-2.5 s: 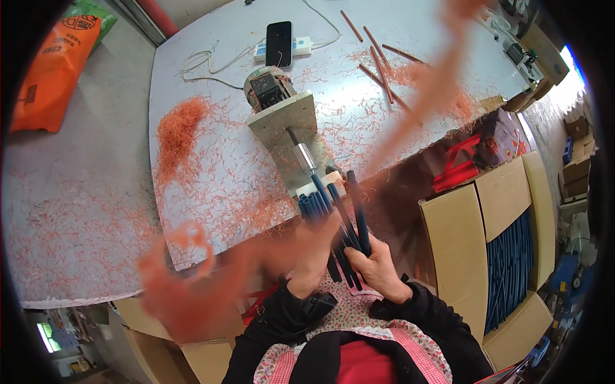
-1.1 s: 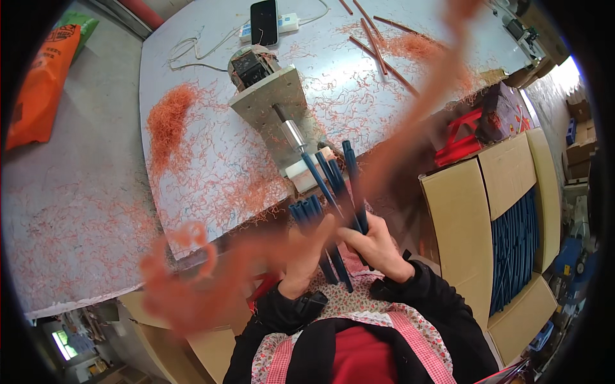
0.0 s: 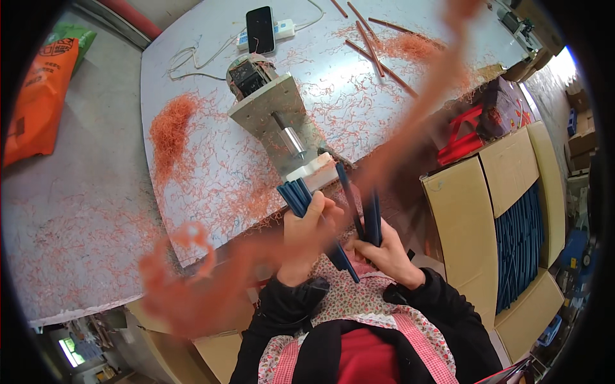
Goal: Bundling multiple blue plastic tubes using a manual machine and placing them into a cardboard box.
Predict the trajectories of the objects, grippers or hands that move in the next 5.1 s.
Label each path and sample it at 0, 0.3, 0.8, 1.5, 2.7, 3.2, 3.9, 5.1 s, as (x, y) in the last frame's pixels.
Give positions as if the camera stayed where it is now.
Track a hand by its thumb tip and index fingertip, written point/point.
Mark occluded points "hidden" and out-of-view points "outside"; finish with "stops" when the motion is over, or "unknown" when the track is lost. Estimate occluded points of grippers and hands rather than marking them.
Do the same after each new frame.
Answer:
bundle of blue plastic tubes: (336, 219) (340, 216) (335, 218) (345, 219) (348, 224) (349, 228) (346, 212) (359, 217)
left hand: (322, 196)/(329, 202) (334, 196)/(339, 199) (314, 192)/(330, 200) (332, 196)/(341, 195) (327, 193)/(339, 196) (324, 188)/(341, 192) stops
right hand: (352, 242)/(353, 226) (348, 248)/(344, 224) (349, 251)/(349, 234) (352, 250)/(347, 225) (346, 262)/(348, 236) (346, 268)/(346, 244) (345, 249)/(339, 220) (352, 256)/(342, 225)

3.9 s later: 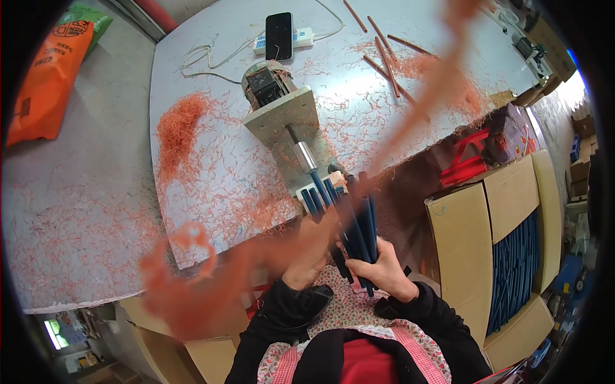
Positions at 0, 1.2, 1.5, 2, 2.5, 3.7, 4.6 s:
bundle of blue plastic tubes: (352, 230) (363, 237) (362, 231) (374, 240) (375, 245) (368, 237) (373, 252)
left hand: (334, 206)/(344, 209) (336, 207)/(345, 209) (331, 199)/(341, 202) (337, 211)/(349, 216) (343, 223)/(352, 224) (333, 207)/(346, 217) (342, 234)/(340, 215)
right hand: (347, 266)/(343, 238) (354, 274)/(347, 243) (354, 269)/(346, 241) (358, 277)/(358, 258) (362, 281)/(361, 265) (354, 274)/(352, 265) (366, 288)/(360, 272)

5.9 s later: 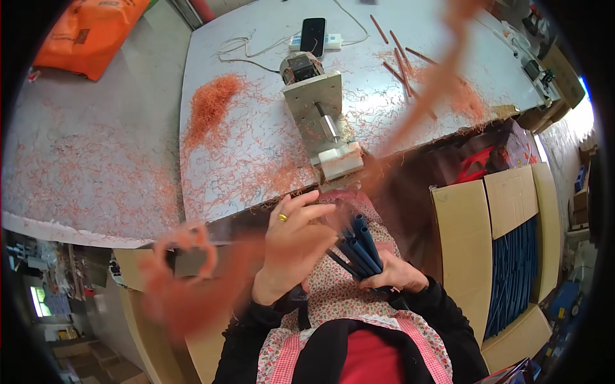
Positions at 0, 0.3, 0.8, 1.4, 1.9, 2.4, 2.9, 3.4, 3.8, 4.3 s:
bundle of blue plastic tubes: (359, 252) (373, 243) (388, 237) (403, 169) (455, 94) (410, 154) (312, 262) (299, 234) (302, 229) (302, 229)
left hand: (327, 235)/(324, 230) (264, 188)/(262, 188) (255, 137)/(257, 133) (229, 88)/(226, 91) (242, 140)/(242, 140) (298, 196)/(299, 160) (335, 269)/(334, 254) (309, 245)/(300, 234) (302, 241)/(293, 228) (302, 243)/(294, 230)
right hand: (360, 287)/(354, 273) (370, 277)/(364, 262) (382, 269)/(379, 256) (415, 196)/(412, 189) (459, 118)/(459, 120) (404, 217)/(402, 206) (356, 262)/(336, 240) (334, 202)/(288, 218) (329, 196)/(290, 210) (329, 199)/(293, 210)

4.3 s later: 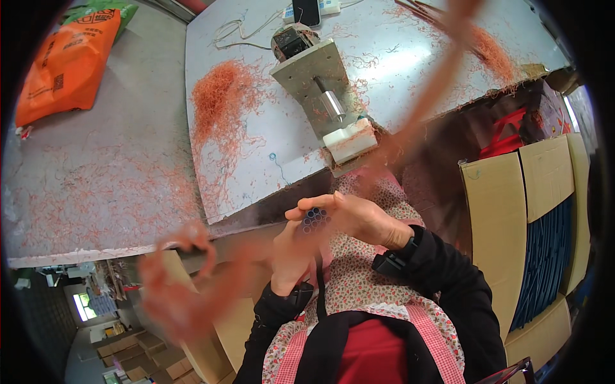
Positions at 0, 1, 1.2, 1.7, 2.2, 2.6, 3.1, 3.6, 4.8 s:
bundle of blue plastic tubes: (314, 221) (246, 207) (245, 211) (157, 340) (233, 315) (237, 283) hidden hidden hidden
left hand: (319, 231)/(310, 219) (221, 188)/(230, 191) (221, 193)/(232, 196) (181, 328)/(170, 324) (238, 312)/(238, 314) (236, 282)/(242, 284) (224, 352)/(226, 345) (222, 334)/(211, 331) (326, 251)/(324, 239)
right hand: (336, 190)/(298, 205) (318, 213)/(303, 222) (315, 214)/(300, 224) (284, 245)/(278, 252) (345, 222)/(343, 219) (393, 215)/(390, 212) (364, 217)/(361, 214) (378, 213)/(373, 212) (514, 297)/(537, 278)

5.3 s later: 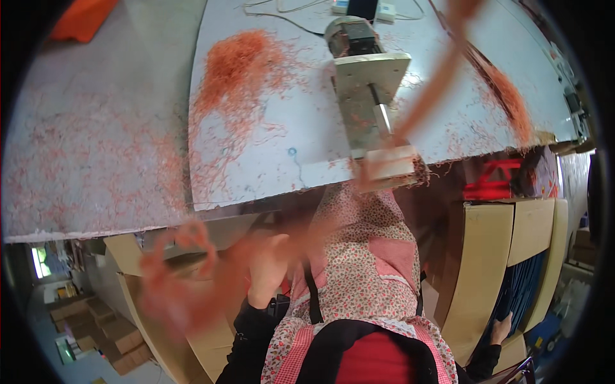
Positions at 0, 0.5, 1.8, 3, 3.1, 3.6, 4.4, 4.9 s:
bundle of blue plastic tubes: hidden (520, 307) (360, 276) (355, 217) (356, 230) (364, 236) (369, 218) (368, 232)
left hand: (293, 248)/(288, 238) (266, 235)/(260, 230) (380, 249)/(381, 219) (372, 210)/(372, 203) (369, 215)/(366, 196) (376, 234)/(374, 216) (380, 214)/(381, 203) (379, 228)/(378, 219)
right hand: (498, 322)/(512, 312) (522, 326)/(529, 314) (351, 288)/(342, 277) (385, 231)/(387, 216) (396, 215)/(387, 215) (397, 196)/(390, 208) (391, 225)/(385, 213) (396, 214)/(388, 204)

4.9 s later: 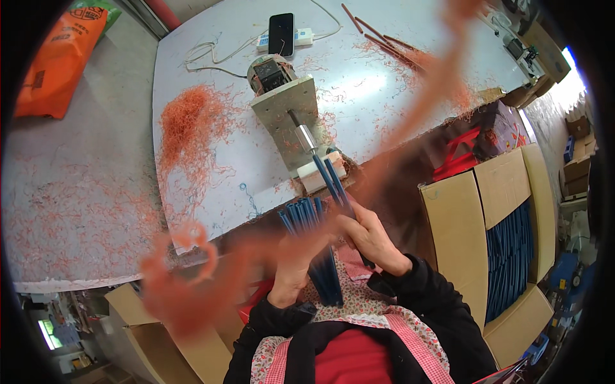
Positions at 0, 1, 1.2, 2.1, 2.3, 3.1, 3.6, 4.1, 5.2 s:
bundle of blue plastic tubes: (317, 242) (321, 228) (319, 231) (326, 212) (327, 214) (328, 215) (331, 203) (330, 201) (339, 204)
left hand: (325, 236)/(325, 228) (327, 214)/(326, 205) (325, 217)/(323, 206) (321, 199)/(323, 197) (326, 205)/(327, 198) (324, 206)/(325, 203) (329, 192)/(331, 190) (327, 188)/(332, 189) (333, 191)/(338, 191)
right hand: (339, 220)/(332, 213) (338, 219)/(337, 204) (342, 229)/(340, 216) (345, 231)/(339, 217) (343, 238)/(343, 223) (346, 241)/(341, 226) (344, 233)/(340, 219) (344, 232)/(340, 218) (346, 241)/(344, 224)

